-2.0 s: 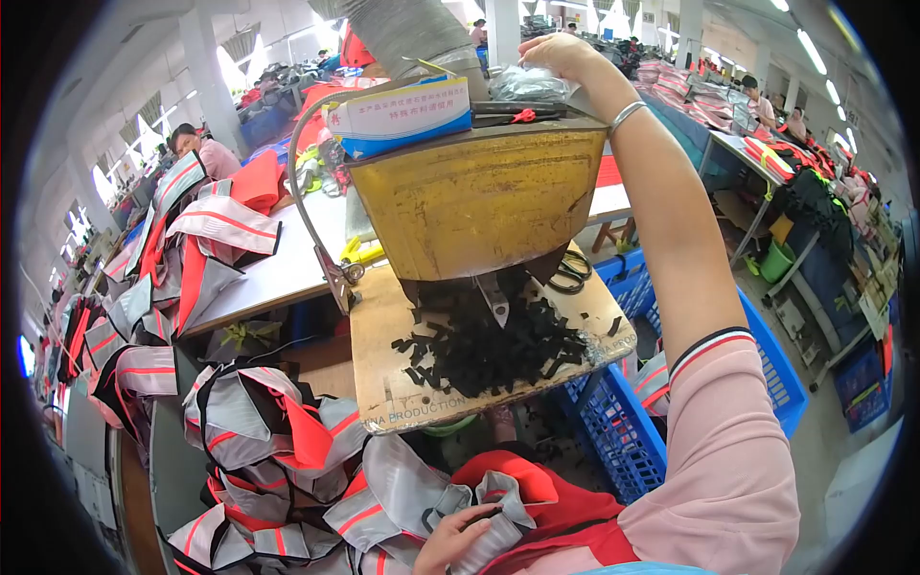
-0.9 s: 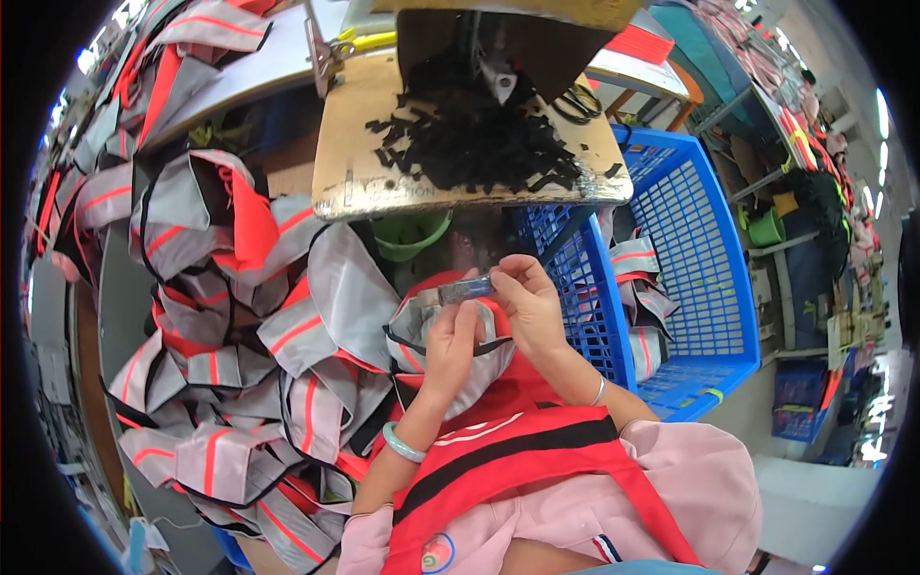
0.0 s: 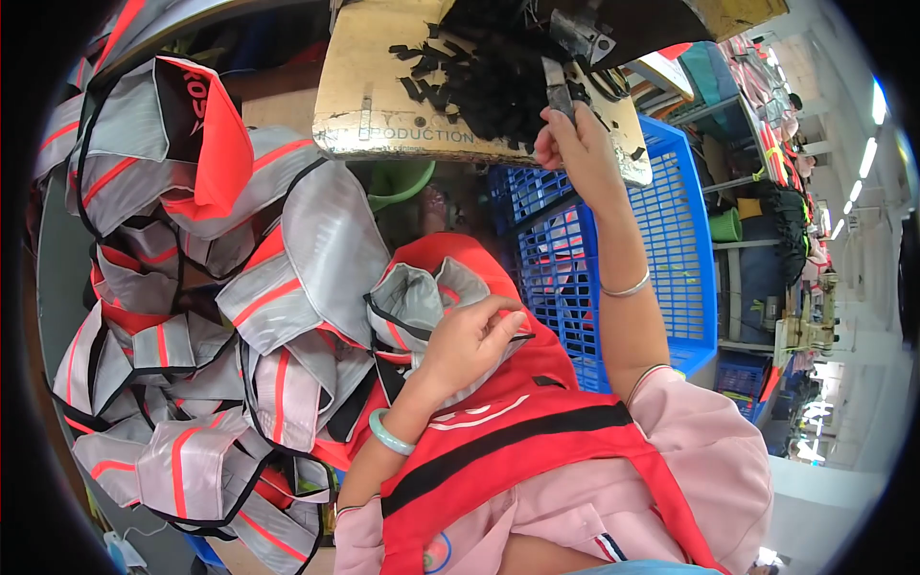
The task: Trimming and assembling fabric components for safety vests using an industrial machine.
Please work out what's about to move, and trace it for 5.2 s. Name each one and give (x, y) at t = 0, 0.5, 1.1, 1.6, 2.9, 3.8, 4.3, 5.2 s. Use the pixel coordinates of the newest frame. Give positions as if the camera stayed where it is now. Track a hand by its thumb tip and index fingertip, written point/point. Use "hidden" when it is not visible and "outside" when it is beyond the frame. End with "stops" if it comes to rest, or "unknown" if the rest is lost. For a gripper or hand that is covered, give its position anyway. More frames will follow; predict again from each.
flat metal scraper blade: (558, 92) (573, 73) (577, 77) (567, 81) (566, 81) (577, 76) (581, 77) (570, 68)
left hand: (519, 319)/(515, 306) (510, 313)/(506, 308) (501, 316)/(497, 309) (502, 318)/(496, 310) stops
right hand: (554, 109)/(543, 122) (561, 87)/(550, 90) (570, 89)/(553, 91) (560, 97)/(545, 102) (561, 100)/(545, 101) (571, 90)/(552, 92) (577, 90)/(556, 93) (567, 84)/(548, 85)

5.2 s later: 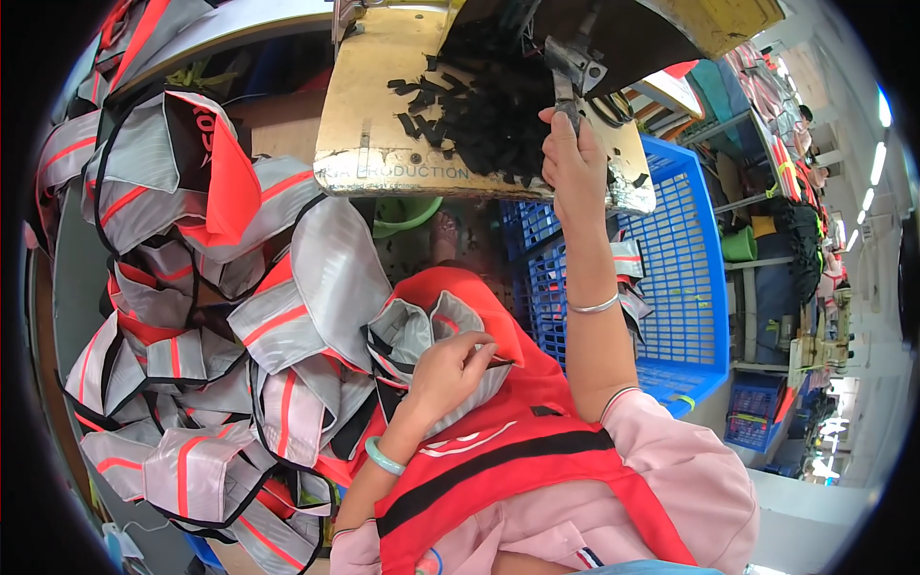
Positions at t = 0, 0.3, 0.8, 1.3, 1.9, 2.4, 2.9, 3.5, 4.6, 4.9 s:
flat metal scraper blade: (565, 101) (569, 104) (575, 112) (575, 112) (599, 161) (570, 131) (556, 124) (555, 117) (558, 109) (556, 100)
left hand: (493, 350)/(490, 345) (494, 349)/(490, 344) (495, 349)/(492, 347) (498, 348)/(496, 346) (499, 348)/(497, 345) (483, 352)/(480, 344) (470, 349)/(466, 345) stops
right hand: (562, 117)/(543, 118) (563, 120)/(544, 124) (576, 129)/(552, 135) (575, 129)/(554, 137) (609, 170)/(592, 166) (564, 155)/(557, 171) (558, 151)/(553, 170) (555, 140)/(555, 161) (560, 127)/(551, 143) (559, 124)/(543, 136)

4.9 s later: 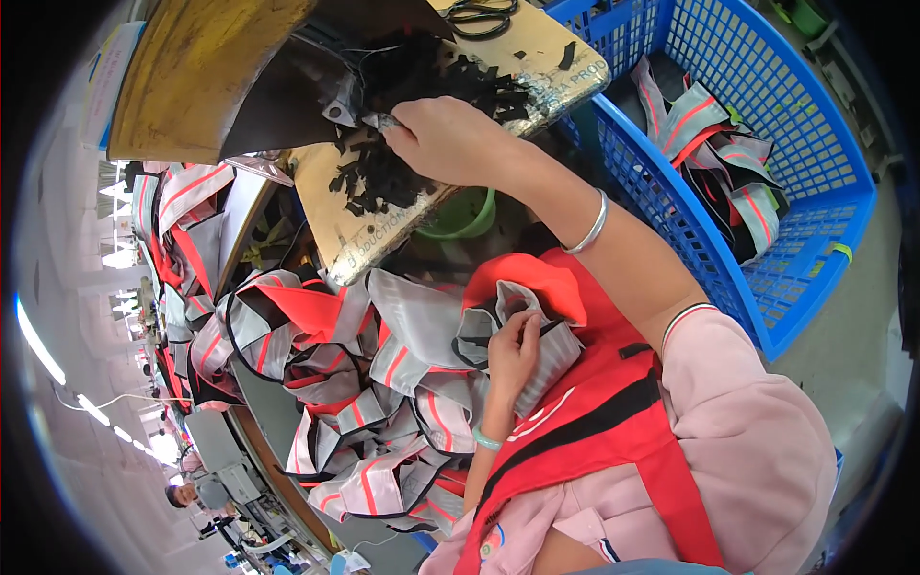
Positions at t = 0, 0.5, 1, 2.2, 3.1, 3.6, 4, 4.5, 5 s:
flat metal scraper blade: (378, 122) (369, 145) (393, 115) (387, 192) (393, 153) (389, 149) (385, 148) (387, 144) (381, 148)
right hand: (394, 138)/(409, 145) (384, 154)/(410, 161) (404, 129)/(424, 132) (416, 198)/(406, 201) (401, 142)/(382, 158) (400, 137)/(380, 156) (398, 138)/(374, 154) (397, 136)/(379, 149) (386, 140)/(373, 152)

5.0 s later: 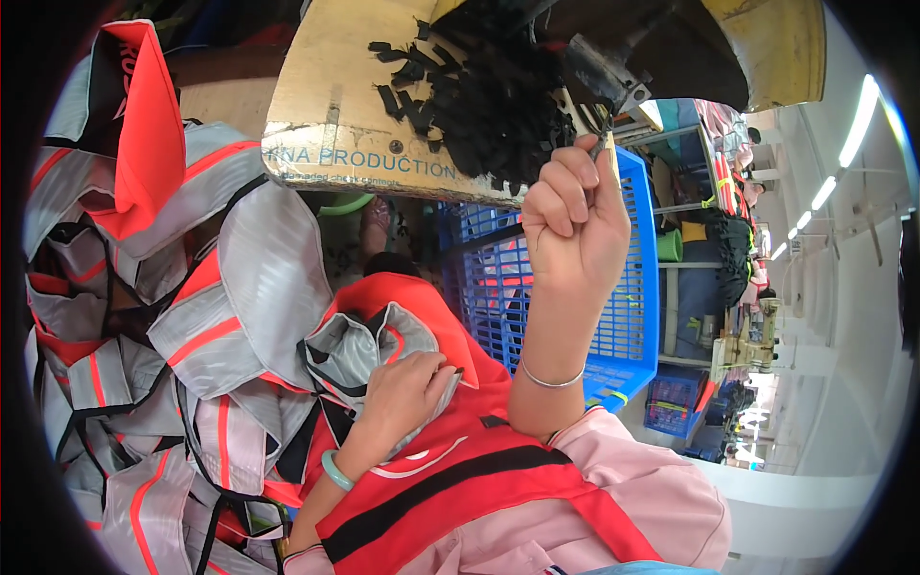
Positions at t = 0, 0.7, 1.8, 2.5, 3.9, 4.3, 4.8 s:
flat metal scraper blade: (599, 144) (588, 128) outside hidden (793, 74) (780, 45) hidden
left hand: (451, 372)/(441, 365) (451, 368)/(441, 361) (428, 379)/(418, 364) (427, 372)/(413, 359) stops
right hand: (612, 148)/(597, 138) (595, 144)/(583, 132) outside outside (798, 100)/(799, 86) (787, 64)/(783, 42) (789, 46)/(781, 18)

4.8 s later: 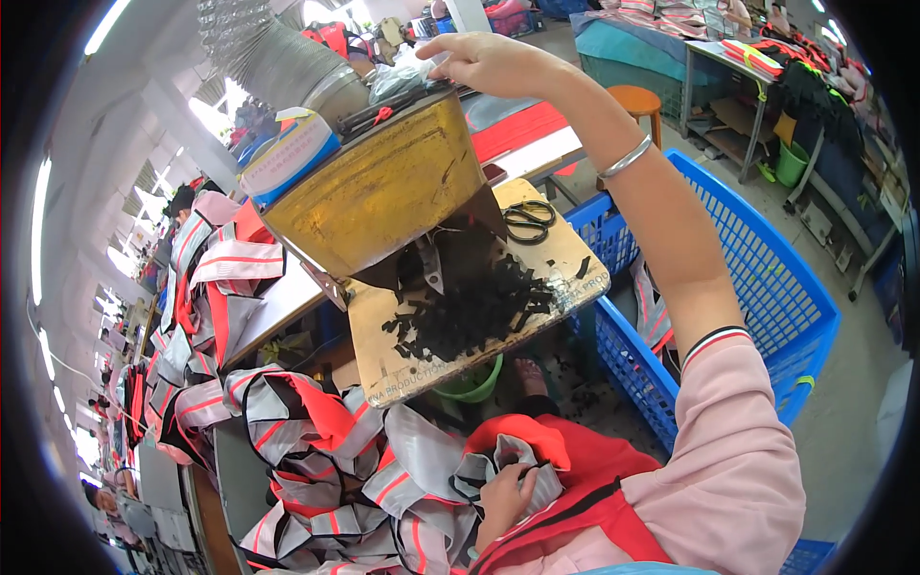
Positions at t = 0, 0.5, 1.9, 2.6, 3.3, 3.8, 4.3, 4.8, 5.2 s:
grey and orange safety vest with black trim: (479, 474) (477, 485) (502, 418) (474, 392) (468, 383) (467, 381) (485, 420) (501, 462) (507, 451)
left hand: (536, 471)/(528, 467) (524, 467)/(519, 457) (475, 362)/(474, 360) (442, 314)/(439, 312) (437, 309)/(431, 304) (434, 304)/(429, 299) (472, 386)/(468, 387) (537, 400)/(538, 390) (495, 442)/(496, 413)
right hand: (439, 69)/(420, 58) (515, 485)/(493, 451) (511, 347)/(512, 334) (468, 312)/(472, 305) (462, 305)/(465, 297) (462, 301)/(467, 292) (524, 411)/(510, 384) (527, 444)/(525, 433) (524, 434)/(527, 418)

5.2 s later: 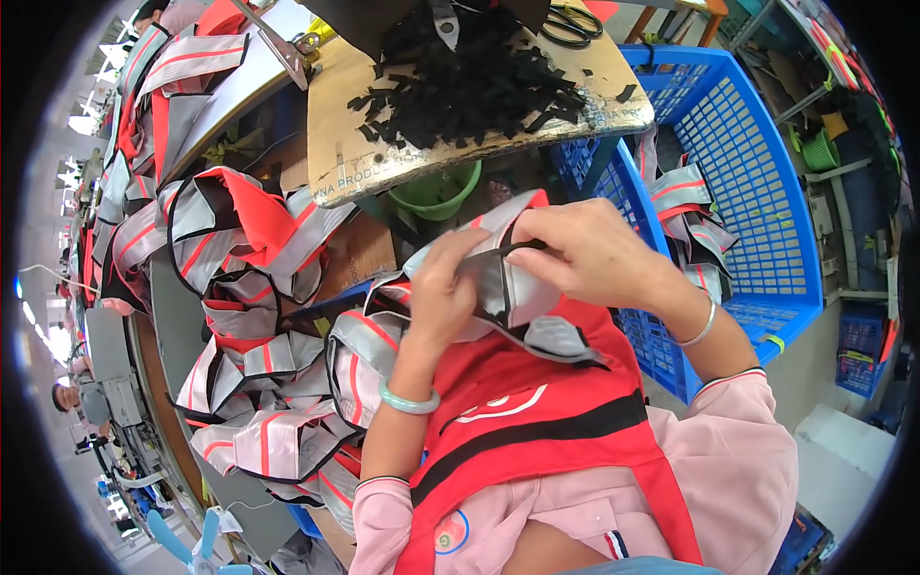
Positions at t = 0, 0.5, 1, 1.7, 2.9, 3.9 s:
grey and orange safety vest with black trim: (489, 285) (455, 241) (440, 207) (439, 193) (514, 303) (514, 340)
left hand: (470, 269)/(480, 229) (445, 170)/(445, 158) (436, 104)/(427, 106) (413, 80)/(412, 82) (510, 272)/(495, 279) (476, 300)/(479, 273)
right hand: (521, 267)/(528, 244) (511, 169)/(526, 143) (489, 104)/(502, 92) (481, 63)/(494, 54) (549, 275)/(549, 262) (530, 275)/(531, 260)

